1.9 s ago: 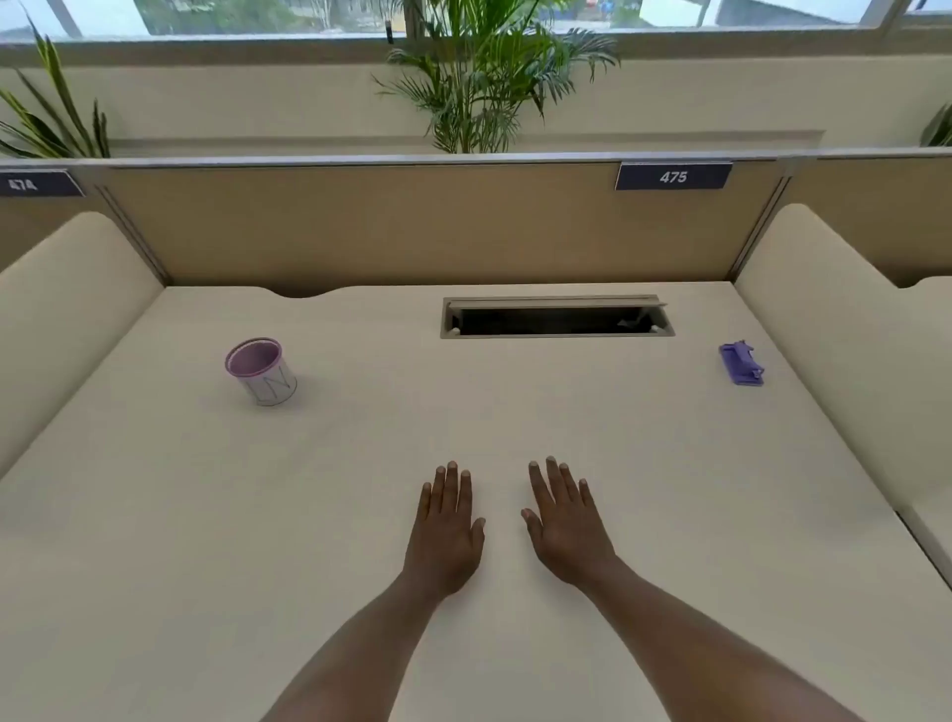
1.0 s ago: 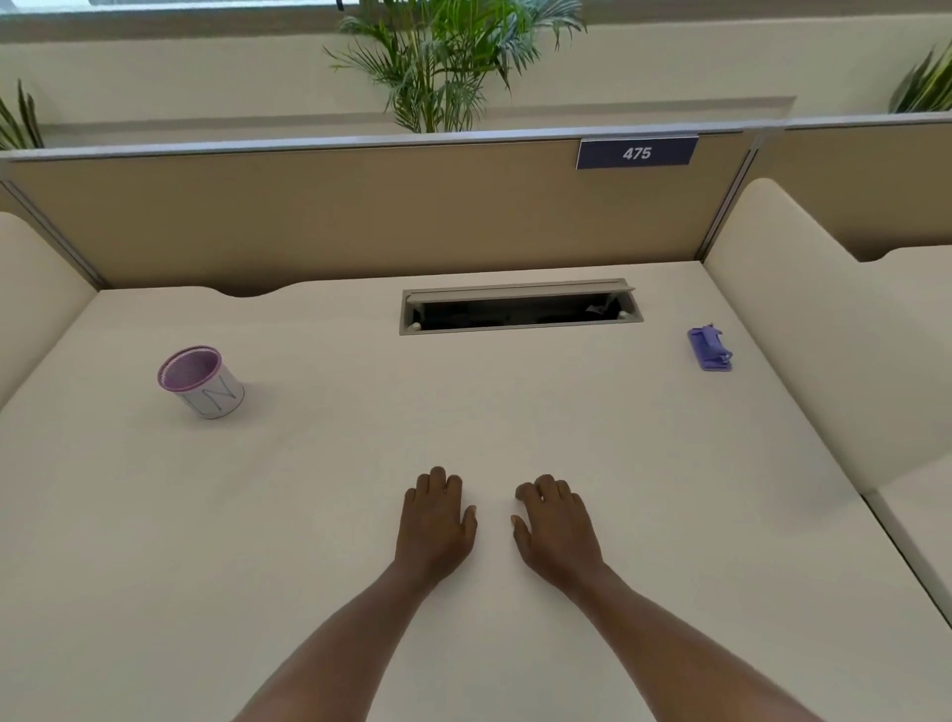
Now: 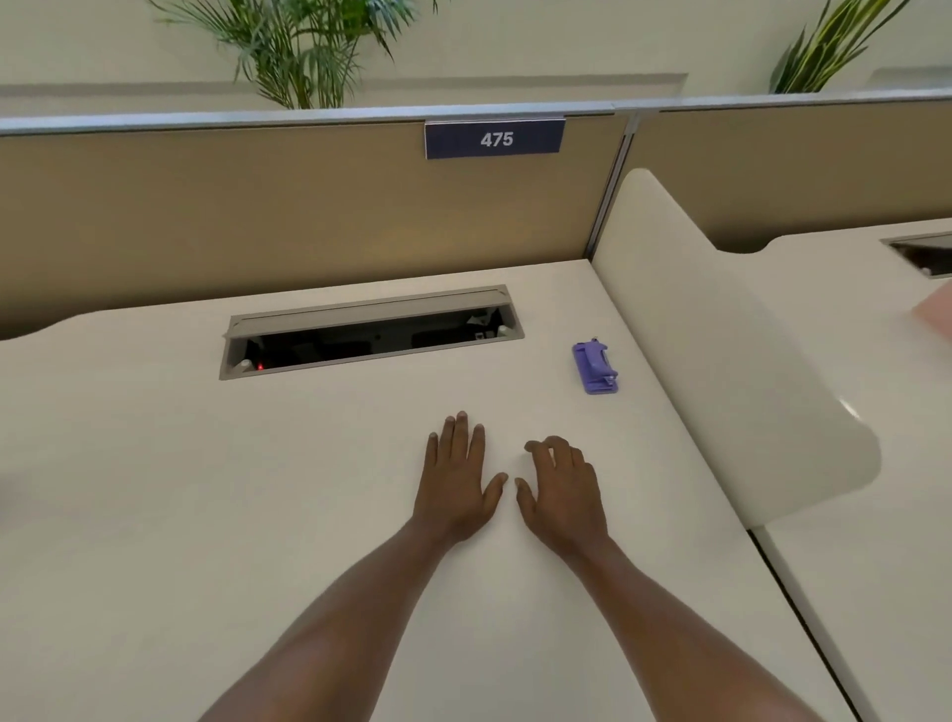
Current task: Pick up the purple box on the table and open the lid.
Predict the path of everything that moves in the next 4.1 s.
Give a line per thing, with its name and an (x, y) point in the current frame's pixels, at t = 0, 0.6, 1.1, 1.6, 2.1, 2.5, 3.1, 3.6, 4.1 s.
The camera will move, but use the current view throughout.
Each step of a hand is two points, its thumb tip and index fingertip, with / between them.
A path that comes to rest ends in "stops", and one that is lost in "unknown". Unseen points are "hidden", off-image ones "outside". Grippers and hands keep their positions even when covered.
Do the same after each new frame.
purple box (small hole punch): (595, 366) (594, 353) (593, 357) (544, 442) (433, 502) (328, 559) (286, 600) (316, 635) (337, 641)
clear plastic lid: hidden hidden hidden (543, 442) (436, 500) (338, 551) (290, 596) (318, 630) (326, 654)
left hand: (500, 471)/(477, 423) (518, 456)/(494, 410) (519, 455)/(495, 410) (498, 452)/(486, 420) (417, 558)/(414, 528) (302, 611)/(301, 596) (292, 689)/(269, 647) outside/(301, 594) outside/(323, 598)
right hand: (525, 483)/(532, 451) (573, 395)/(593, 352) (605, 366)/(610, 344) (552, 441)/(544, 435) (436, 496)/(410, 491) (336, 538)/(299, 550) (306, 582)/(259, 576) (335, 602)/(294, 591) (358, 609)/(314, 603)

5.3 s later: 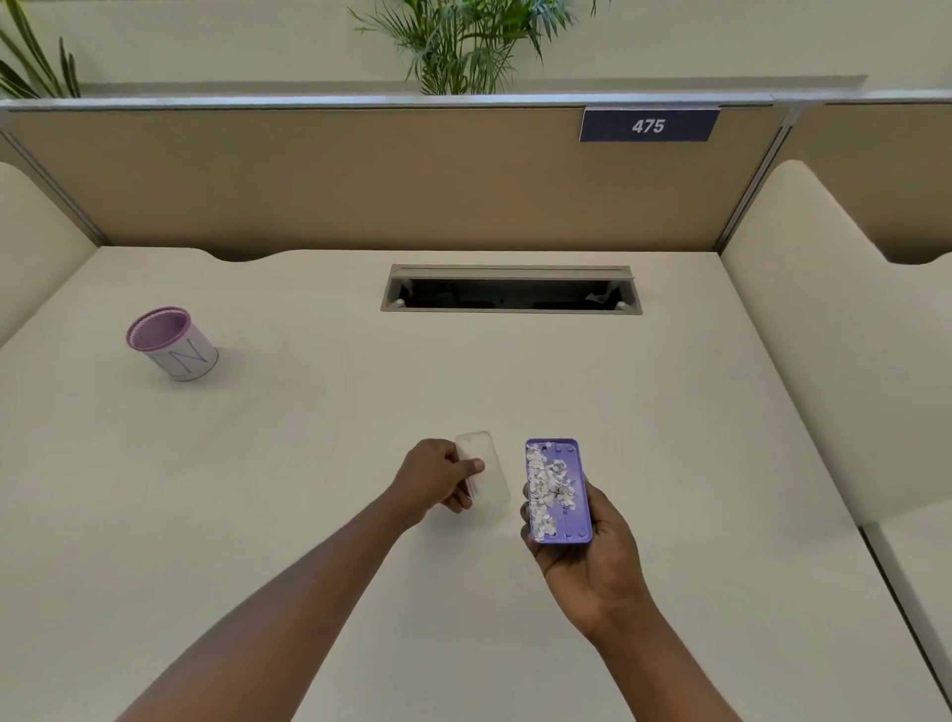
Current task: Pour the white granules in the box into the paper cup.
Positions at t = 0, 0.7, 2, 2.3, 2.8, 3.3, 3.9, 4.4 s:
purple box (small hole punch): (558, 491) (614, 489) (297, 433) (223, 409) (125, 345) (98, 315) (111, 307) (118, 309)
clear plastic lid: (482, 469) (548, 474) (542, 467) (542, 467) (542, 467) hidden hidden hidden
left hand: (477, 468)/(465, 477) (542, 463)/(518, 474) (260, 425)/(284, 405) (177, 406)/(205, 389) (96, 351)/(96, 340) (74, 322)/(67, 313) (93, 313)/(86, 300) (105, 312)/(97, 297)
right hand: (570, 479)/(537, 466) (625, 479)/(595, 464) (312, 408)/(277, 425) (260, 393)/(237, 419) (201, 386)/(219, 377) (194, 437)/(222, 379) stops

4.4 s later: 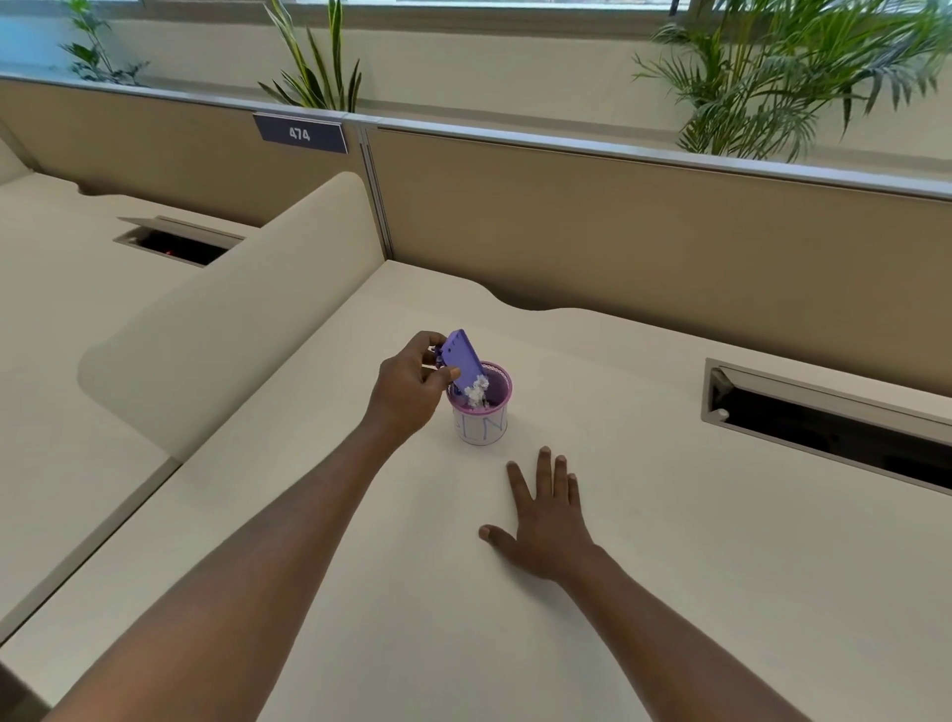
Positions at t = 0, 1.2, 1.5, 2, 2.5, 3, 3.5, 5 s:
purple box (small hole punch): (463, 365) (468, 366) (475, 367) (478, 384) (483, 384) (480, 388) (442, 382) (456, 370)
left hand: (451, 366)/(446, 346) (457, 376)/(462, 352) (460, 378)/(469, 352) (459, 399)/(470, 377) (466, 403)/(478, 379) (464, 401)/(471, 381) (428, 392)/(408, 380) (445, 388)/(442, 375)
right hand: (483, 522)/(516, 457) (483, 521)/(516, 458) (484, 521)/(516, 458) (483, 522)/(516, 458) (483, 521)/(516, 458) (484, 522)/(516, 458) (482, 524)/(507, 447) (524, 575)/(538, 503)

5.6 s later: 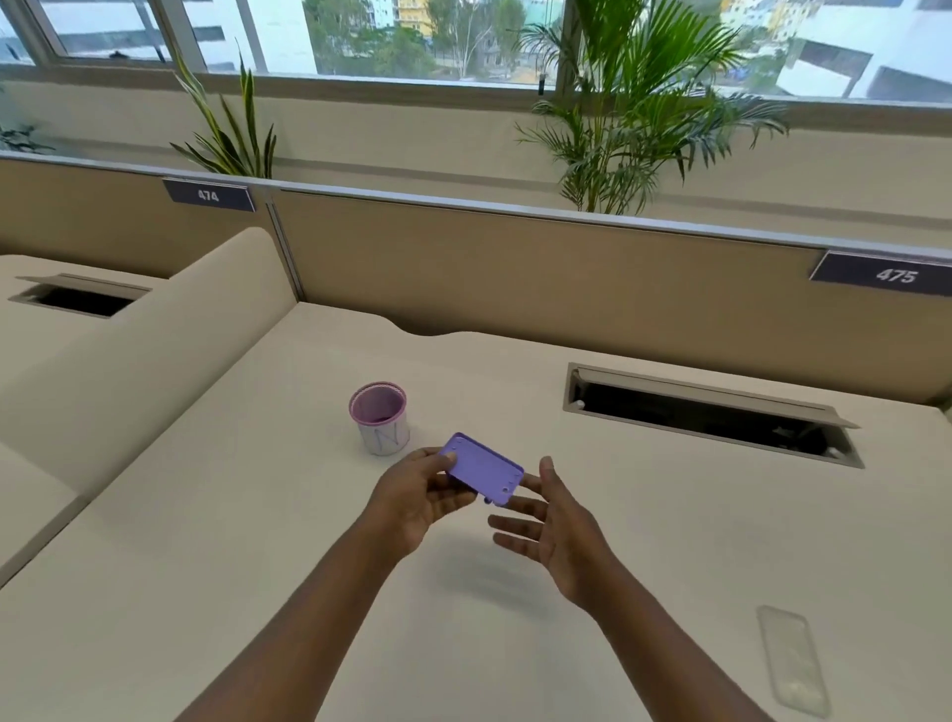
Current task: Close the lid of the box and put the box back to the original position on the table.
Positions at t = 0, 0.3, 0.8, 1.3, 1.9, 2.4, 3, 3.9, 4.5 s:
purple box (small hole punch): (482, 467) (615, 544) (785, 629) (907, 697) (909, 693) (905, 681) (916, 683) (911, 682) (889, 701)
clear plastic lid: (793, 659) (793, 659) (793, 659) (795, 643) (798, 623) (916, 681) (910, 679) (905, 676) (884, 699)
left hand: (454, 458)/(456, 457) (586, 513)/(594, 522) (753, 546)/(749, 596) (799, 691)/(797, 606) (786, 607)/(784, 606) outside/(915, 694) outside/(894, 671) (924, 670)/(891, 588) (856, 614)/(868, 631)
right hand: (540, 459)/(509, 480) (642, 517)/(596, 528) (818, 632)/(767, 616) (939, 705)/(883, 682) outside/(886, 692) (943, 694)/(880, 672) outside/(880, 659) (939, 687)/(872, 666) (941, 698)/(884, 695)

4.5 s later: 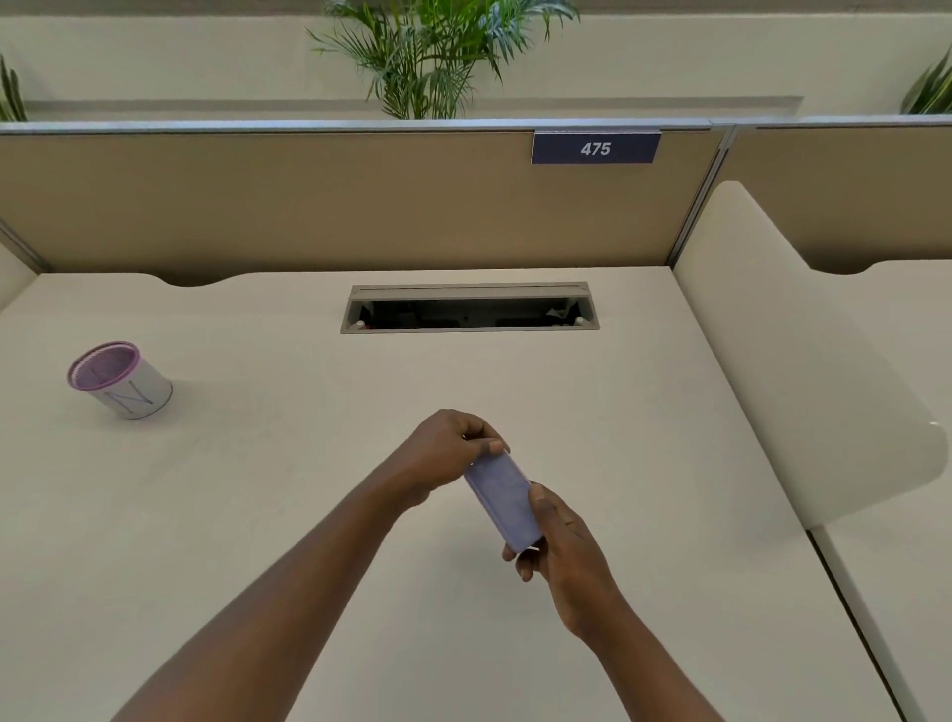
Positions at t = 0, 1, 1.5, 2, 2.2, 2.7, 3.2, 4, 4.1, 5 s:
purple box (small hole punch): (506, 499) (518, 492) (515, 487) (515, 483) (513, 480) (527, 469) (551, 465) (597, 456) (622, 435) (673, 347)
clear plastic lid: (506, 499) (518, 492) (515, 488) (515, 484) (513, 481) (528, 470) (552, 465) (599, 455) (622, 434) hidden
left hand: (496, 441)/(504, 452) (484, 470)/(499, 452) (521, 533)/(502, 451) (523, 448)/(507, 438) (492, 418)/(498, 438) (481, 444)/(498, 447) (530, 474)/(533, 432) (556, 454)/(556, 436) (549, 442)/(536, 423) (502, 431)/(480, 419)
right hand: (528, 485)/(501, 495) (546, 484)/(506, 492) (543, 481)/(500, 499) (538, 488)/(507, 482) (539, 484)/(509, 478) (545, 515)/(528, 465) (551, 501)/(551, 470) (629, 446)/(594, 453) (646, 431)/(624, 430) (660, 372)/(674, 359)

